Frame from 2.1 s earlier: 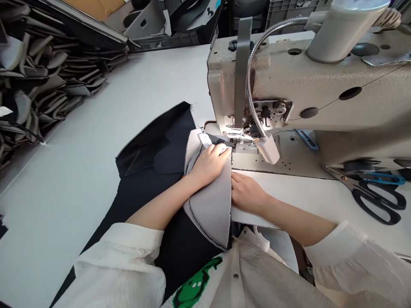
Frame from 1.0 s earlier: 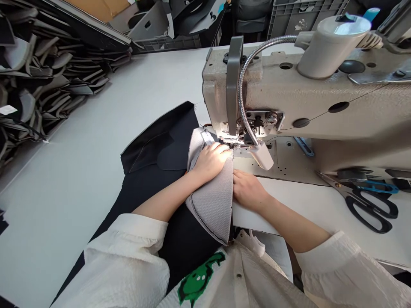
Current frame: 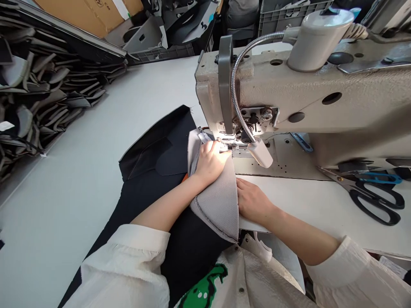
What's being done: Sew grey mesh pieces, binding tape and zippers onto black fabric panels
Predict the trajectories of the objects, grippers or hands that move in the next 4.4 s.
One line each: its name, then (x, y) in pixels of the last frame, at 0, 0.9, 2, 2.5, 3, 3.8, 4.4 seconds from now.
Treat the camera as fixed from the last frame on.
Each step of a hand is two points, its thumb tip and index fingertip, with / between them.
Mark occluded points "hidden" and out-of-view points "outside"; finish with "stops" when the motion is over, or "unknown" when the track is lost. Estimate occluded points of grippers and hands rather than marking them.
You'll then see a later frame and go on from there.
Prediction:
large black fabric panel with orange stripe: (159, 188) (171, 219) hidden hidden (190, 148) (149, 189) (156, 187)
large grey mesh piece: (216, 192) (211, 164) hidden hidden (212, 165) (204, 155) (207, 152)
white binding tape strip: hidden hidden hidden outside outside (222, 175) (224, 174)
left hand: (225, 154)/(227, 155) (225, 167)/(229, 154) unknown
right hand: (230, 195)/(228, 199) (231, 196)/(222, 187) (248, 236)/(237, 228) outside outside (220, 195)/(220, 192) (229, 194)/(225, 195)

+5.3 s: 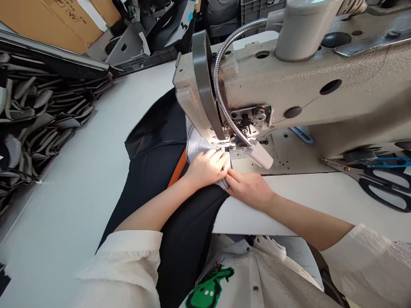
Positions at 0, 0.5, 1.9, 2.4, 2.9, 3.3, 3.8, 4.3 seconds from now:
large black fabric panel with orange stripe: (157, 184) (152, 214) (149, 183) (150, 167) (149, 176) (146, 177) stops
large grey mesh piece: (204, 149) (205, 152) (203, 142) (194, 119) (193, 113) (194, 112) (193, 109) (191, 112)
white binding tape strip: (227, 163) (228, 160) (226, 158) (225, 152) hidden hidden hidden hidden
left hand: (225, 164)/(226, 156) (218, 181)/(224, 174) (221, 168)/(225, 168) (222, 157)/(224, 157) (219, 154)/(223, 154) (220, 153)/(222, 155) (221, 147)/(220, 150) (219, 146)/(219, 150)
right hand: (225, 185)/(228, 180) (232, 183)/(228, 180) (239, 179)/(234, 176) (236, 171)/(230, 169) (237, 164)/(229, 154) (237, 164)/(231, 155) (237, 164)/(231, 157) (236, 165)/(231, 159)

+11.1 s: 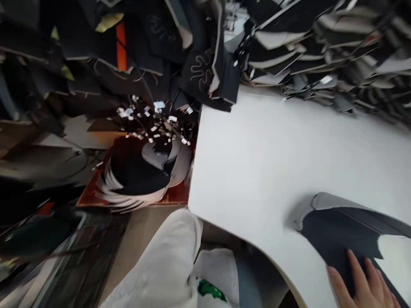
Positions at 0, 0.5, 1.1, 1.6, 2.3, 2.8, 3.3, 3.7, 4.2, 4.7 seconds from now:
small curved black fabric panel: (360, 252) (366, 267) outside outside outside outside outside outside outside outside
small grey mesh piece: hidden (163, 155) (392, 305) outside outside (396, 306) (397, 305) outside outside outside
right hand: (334, 272)/(353, 252) (354, 292)/(352, 273) outside outside outside outside outside outside outside outside

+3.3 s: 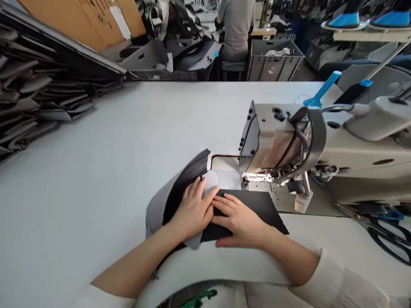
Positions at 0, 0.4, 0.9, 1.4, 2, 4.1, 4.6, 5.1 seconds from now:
small curved black fabric panel: (212, 214) (209, 218) (235, 222) (235, 217) (238, 216) hidden (226, 194) (241, 201)
small grey mesh piece: (202, 205) (205, 190) (220, 203) (230, 189) (235, 188) hidden (223, 191) (233, 186)
left hand: (207, 204)/(214, 188) (196, 203)/(209, 187) (225, 205)/(236, 191) (221, 195)/(242, 189) (226, 195)/(246, 187) unknown
right hand: (216, 248)/(206, 220) (226, 227)/(215, 219) (258, 222)/(242, 212) (260, 223)/(243, 217) (268, 221)/(249, 218) unknown

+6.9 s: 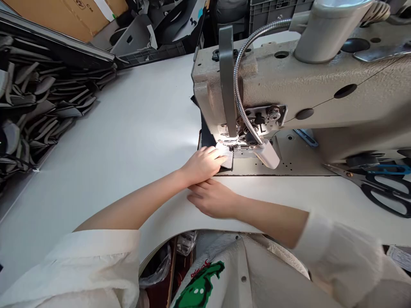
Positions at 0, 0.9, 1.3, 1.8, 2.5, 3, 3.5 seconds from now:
small curved black fabric panel: (207, 137) (208, 111) (205, 110) (214, 108) (201, 156) (195, 149) (173, 179)
small grey mesh piece: (223, 157) (221, 137) (221, 133) (226, 130) (222, 176) (209, 168) (204, 181)
left hand: (217, 162)/(223, 163) (223, 146)/(224, 148) (215, 139)/(220, 138) (210, 115)/(210, 101) (169, 190)/(182, 183) (200, 126)/(194, 117) (161, 184)/(154, 189)
right hand: (203, 200)/(197, 198) (237, 169)/(233, 162) (237, 170)/(233, 162) (238, 169)/(234, 162) (233, 177)/(222, 166) (230, 179)/(222, 177) (224, 187)/(209, 179)

